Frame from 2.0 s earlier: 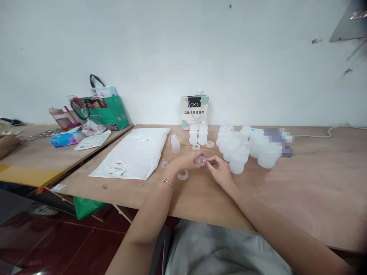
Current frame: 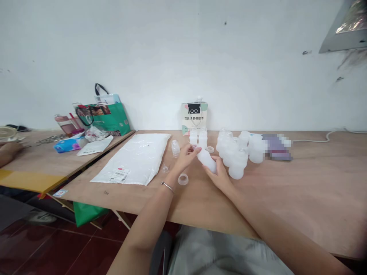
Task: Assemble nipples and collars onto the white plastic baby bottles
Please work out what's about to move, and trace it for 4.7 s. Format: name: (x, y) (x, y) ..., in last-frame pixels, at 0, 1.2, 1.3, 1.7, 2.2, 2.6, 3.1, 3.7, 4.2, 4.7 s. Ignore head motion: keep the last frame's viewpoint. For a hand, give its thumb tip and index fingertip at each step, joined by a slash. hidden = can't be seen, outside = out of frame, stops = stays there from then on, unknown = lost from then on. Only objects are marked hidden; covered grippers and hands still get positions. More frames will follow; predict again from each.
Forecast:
white plastic baby bottle: (208, 161) (212, 168) (211, 167) (212, 167) (211, 169) (209, 173) (210, 179) (211, 173) stops
translucent collar with nipple: (196, 149) (209, 152) (208, 152) (208, 151) (208, 153) (208, 157) (209, 161) (211, 157) (209, 158) (206, 157)
clear dome bottle cap: (175, 144) (175, 144) (175, 144) (175, 144) (175, 144) (175, 144) (175, 144) (175, 141) (183, 134) (206, 153)
left hand: (200, 148)/(199, 150) (196, 145)/(197, 143) (200, 148)/(201, 143) (195, 145)/(201, 145) (204, 150)/(212, 153) (215, 160)/(217, 159) (216, 166)/(224, 163) (179, 139)/(174, 133) (186, 135)/(184, 127) (208, 155)/(214, 148)
right hand: (205, 166)/(209, 158) (211, 169)/(212, 165) (210, 169)/(211, 165) (210, 169)/(212, 164) (211, 165)/(205, 163) (203, 176)/(204, 163) (204, 181)/(203, 183) (204, 173)/(204, 162) (203, 174)/(203, 161) (203, 177)/(203, 163)

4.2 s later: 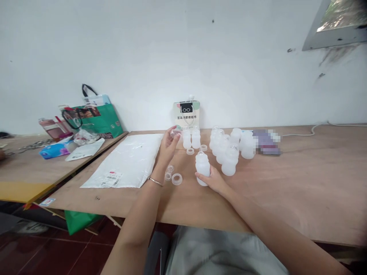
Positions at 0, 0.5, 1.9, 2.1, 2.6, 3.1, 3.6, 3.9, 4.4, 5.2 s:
white plastic baby bottle: (203, 172) (203, 172) (179, 141) stops
translucent collar with nipple: (202, 157) (199, 156) (179, 132) stops
translucent collar ring: (190, 151) (190, 151) (190, 151) (190, 151) (190, 151) (190, 151) (192, 157) (193, 165) (196, 167) (198, 164)
clear silicone nipple: (170, 168) (170, 168) (170, 168) (170, 168) (170, 168) (170, 168) (175, 164) (178, 161) (183, 157) (195, 164)
clear dome bottle cap: (175, 134) (198, 152) (179, 128) stops
left hand: (178, 135)/(176, 127) (200, 154)/(205, 147) (181, 138)/(176, 128) (182, 139)/(176, 129) (183, 136)/(172, 123) (172, 161)/(173, 160) (172, 169)/(173, 165) (172, 166)/(173, 163) (183, 156)/(186, 156) (196, 169)/(199, 167)
right hand: (196, 173)/(197, 160) (196, 176)/(196, 162) (199, 169)/(201, 163) (198, 170)/(201, 164) (198, 170)/(201, 165) (194, 161)/(192, 158) (191, 160)/(192, 157) (194, 163)/(196, 165) (201, 165)/(195, 165) (203, 160)/(199, 160)

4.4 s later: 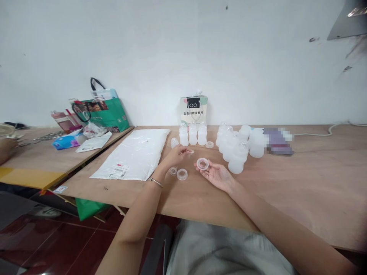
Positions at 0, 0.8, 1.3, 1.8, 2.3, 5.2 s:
translucent collar ring: (202, 163) (204, 160) (205, 158) (204, 161) (203, 159) (196, 154)
clear silicone nipple: (189, 153) (201, 160) (203, 159) (204, 161) (203, 159) (195, 153)
left hand: (189, 151)/(192, 152) (201, 165)/(205, 163) (205, 167)/(208, 162) (206, 169)/(208, 157) (207, 164)/(205, 156) (200, 159)/(199, 146)

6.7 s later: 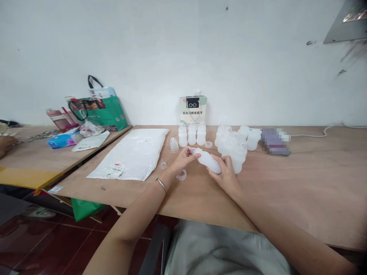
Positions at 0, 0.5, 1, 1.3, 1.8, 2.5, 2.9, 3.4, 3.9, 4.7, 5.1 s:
white plastic baby bottle: (210, 162) (209, 163) (209, 164) (210, 162) (207, 167) (206, 167) (206, 165) (206, 166) stops
clear silicone nipple: (194, 150) (196, 148) (198, 148) (201, 145) (198, 147) (199, 148) (201, 146) (200, 149) (202, 148) hidden hidden
clear dome bottle cap: (174, 143) (174, 143) (174, 143) (174, 143) (174, 143) (174, 143) (173, 141) (175, 131) (197, 145) (204, 150) (204, 149)
left hand: (199, 154)/(196, 152) (198, 153)/(200, 143) (198, 153)/(199, 145) (197, 150)/(198, 147) (201, 154)/(202, 151) (198, 152)/(203, 148) (177, 142)/(173, 134) (179, 134)/(176, 128) (199, 150)/(201, 140) (205, 152)/(207, 143) (205, 155)/(208, 142)
right hand: (210, 168)/(210, 156) (207, 169)/(209, 159) (207, 170)/(208, 160) (208, 169)/(210, 157) (209, 171)/(203, 162) (209, 170)/(202, 162) (206, 170)/(204, 161) (205, 172)/(205, 162) (204, 172)/(204, 160) (204, 173)/(205, 161) (204, 173)/(205, 163)

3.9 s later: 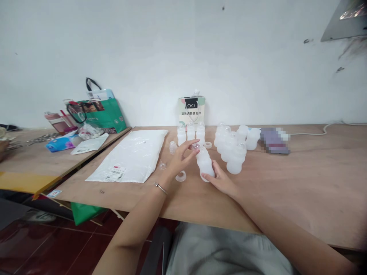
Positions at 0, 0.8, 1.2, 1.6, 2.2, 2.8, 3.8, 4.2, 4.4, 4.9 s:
white plastic baby bottle: (206, 167) (207, 171) (207, 169) (196, 151) (190, 143) stops
translucent collar ring: (202, 154) (205, 156) (205, 155) (190, 139) (190, 132) stops
translucent collar ring: (208, 145) (208, 145) (208, 145) (208, 145) (208, 145) (207, 145) (201, 164) stops
clear silicone nipple: (171, 173) (171, 173) (171, 173) (171, 173) (171, 173) (171, 173) (184, 160) (196, 164) stops
clear dome bottle cap: (196, 146) (203, 151) (203, 150) (189, 135) (190, 129) stops
left hand: (198, 151)/(199, 141) (204, 153)/(206, 144) (204, 156)/(207, 143) (194, 148)/(189, 130) (193, 140)/(185, 127) (171, 136)/(171, 137) (183, 159)/(183, 160) (199, 164)/(198, 163) (200, 164)/(196, 162) (200, 161)/(196, 159)
right hand: (203, 173)/(203, 160) (204, 174)/(204, 162) (203, 174)/(204, 164) (202, 171)/(210, 156) (203, 171)/(207, 160) (206, 155)/(204, 145) (202, 162)/(205, 156) (206, 160)/(205, 158) (204, 161)/(201, 158) (200, 166)/(198, 162)

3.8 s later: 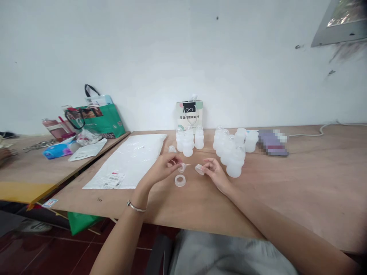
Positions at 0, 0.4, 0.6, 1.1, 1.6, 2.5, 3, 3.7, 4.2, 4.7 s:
translucent collar ring: (200, 169) (200, 168) (197, 167) (198, 167) (197, 169) (198, 173) (195, 167) (195, 167) (196, 167) (191, 156)
clear silicone nipple: (183, 166) (195, 168) (195, 167) (197, 167) (197, 169) (199, 173) (196, 167) (195, 165) (196, 164) (190, 154)
left hand: (182, 164)/(183, 165) (199, 169)/(198, 168) (199, 169)/(196, 166) (199, 166)/(195, 163) (204, 176)/(201, 165) (205, 179)/(202, 170) (200, 173)/(197, 164) (198, 173)/(200, 163) (200, 172)/(200, 160) (194, 159)/(194, 154)
right hand: (202, 166)/(205, 160) (205, 164)/(205, 162) (203, 165)/(200, 163) (199, 170)/(198, 166) (200, 170)/(201, 168) (198, 174)/(200, 172) (201, 169)/(201, 169) (249, 156)/(243, 150) (245, 146)/(254, 143) unknown

